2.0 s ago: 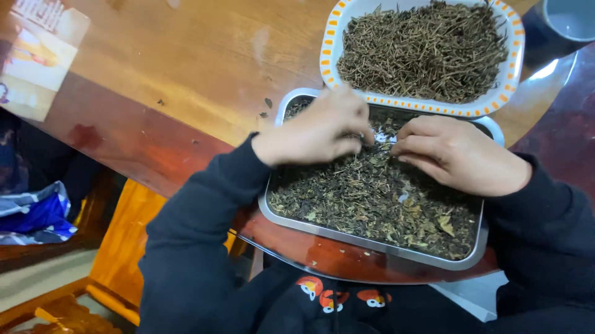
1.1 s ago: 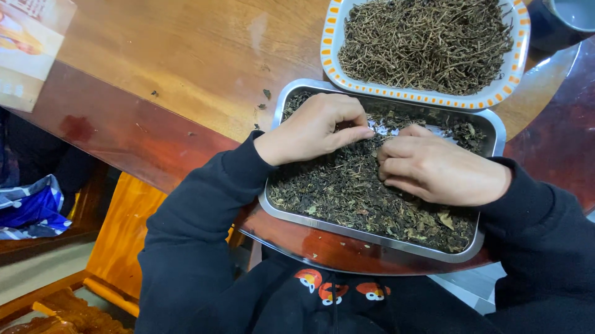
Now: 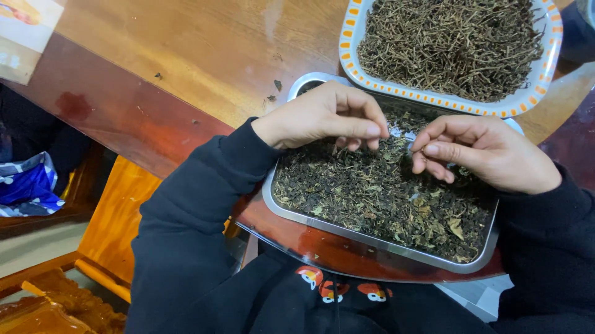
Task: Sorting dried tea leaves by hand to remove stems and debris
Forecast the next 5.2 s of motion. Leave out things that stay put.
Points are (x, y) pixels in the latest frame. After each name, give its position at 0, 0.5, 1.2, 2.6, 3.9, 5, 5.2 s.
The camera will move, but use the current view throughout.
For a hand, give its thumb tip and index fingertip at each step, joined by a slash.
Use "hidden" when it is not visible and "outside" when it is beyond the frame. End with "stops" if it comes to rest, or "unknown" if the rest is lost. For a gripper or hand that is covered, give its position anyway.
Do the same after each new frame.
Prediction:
small bunch of dried tea stems: (416, 151) (430, 141) hidden (434, 145) (443, 137) hidden hidden
left hand: (379, 134)/(387, 135) (364, 164)/(357, 159) (370, 161)/(354, 156) (375, 166)/(378, 169) (389, 173)/(380, 171) (383, 139)/(384, 143) (389, 130)/(381, 144)
right hand: (426, 148)/(414, 156) (436, 137)/(420, 141) (390, 208)/(371, 193) (440, 139)/(435, 137) (449, 131)/(439, 134) (402, 167)/(390, 149) (403, 167)/(400, 160)

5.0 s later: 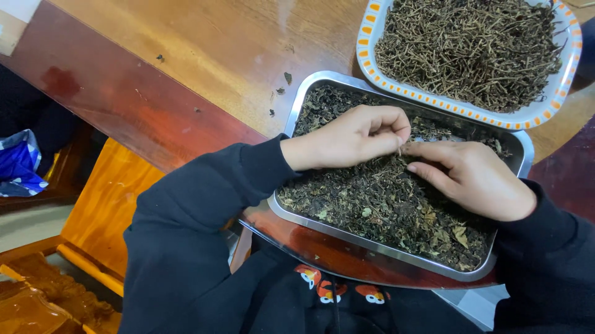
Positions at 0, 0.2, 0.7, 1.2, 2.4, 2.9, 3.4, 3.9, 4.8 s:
small bunch of dried tea stems: hidden hidden hidden (444, 150) hidden (442, 145) (449, 152) (447, 146) (432, 154)
left hand: (400, 142)/(402, 146) (409, 134)/(398, 148) (409, 147)/(404, 151) (399, 144)/(375, 130) (402, 157)/(401, 157) (404, 131)/(397, 139) (392, 163)/(380, 165) (385, 171)/(380, 171) (409, 150)/(411, 148)
right hand: (413, 172)/(402, 152) (414, 171)/(411, 165) (411, 180)/(409, 178) (448, 154)/(435, 147) (393, 192)/(390, 186) (448, 142)/(443, 144) (451, 133)/(448, 145) (449, 140)/(439, 140) (412, 164)/(419, 164)

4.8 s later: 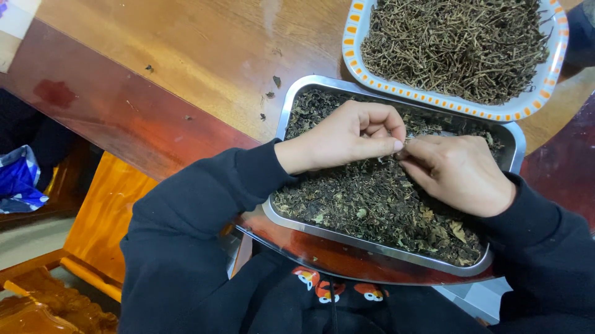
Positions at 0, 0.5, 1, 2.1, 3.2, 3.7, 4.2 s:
small bunch of dried tea stems: (423, 150) (417, 154) (429, 149) hidden (430, 143) (468, 131) hidden
left hand: (399, 148)/(400, 146) (398, 135)/(394, 139) (402, 138)/(398, 141) (397, 134)/(407, 122) (365, 157)/(360, 161) (370, 151)/(368, 151) (373, 153)/(374, 149)
right hand: (405, 161)/(412, 160) (420, 153)/(419, 157) (434, 145)/(429, 145) (403, 192)/(397, 187) (431, 149)/(428, 161) (472, 124)/(459, 127) (441, 185)/(434, 183)

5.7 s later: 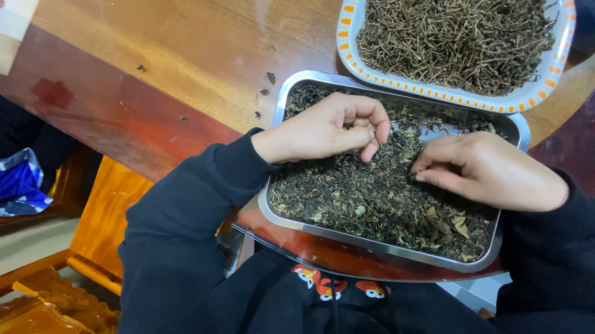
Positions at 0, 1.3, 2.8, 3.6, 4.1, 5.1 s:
left hand: (371, 136)/(383, 144) (387, 172)/(390, 173) (373, 157)/(366, 154) (366, 182)/(362, 180) (340, 169)/(352, 176) (374, 198)/(371, 204)
right hand: (420, 180)/(416, 178) (445, 138)/(433, 145) (389, 194)/(381, 183) (417, 163)/(416, 157) (415, 176)/(414, 170) (415, 170)/(414, 167)

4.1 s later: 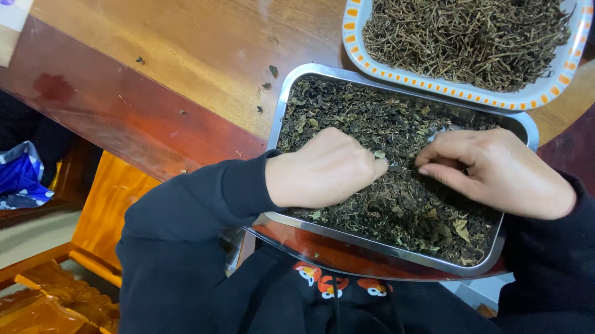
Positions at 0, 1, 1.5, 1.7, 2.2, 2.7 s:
left hand: (345, 166)/(358, 173) (381, 196)/(377, 202) (371, 194)/(358, 196) (383, 212)/(366, 204) (369, 174)/(374, 181) (375, 150)/(368, 151)
right hand: (423, 173)/(422, 167) (422, 167)/(421, 164) (496, 126)/(479, 130) (481, 137)/(466, 143) (426, 187)/(418, 183) (418, 175)/(418, 173)

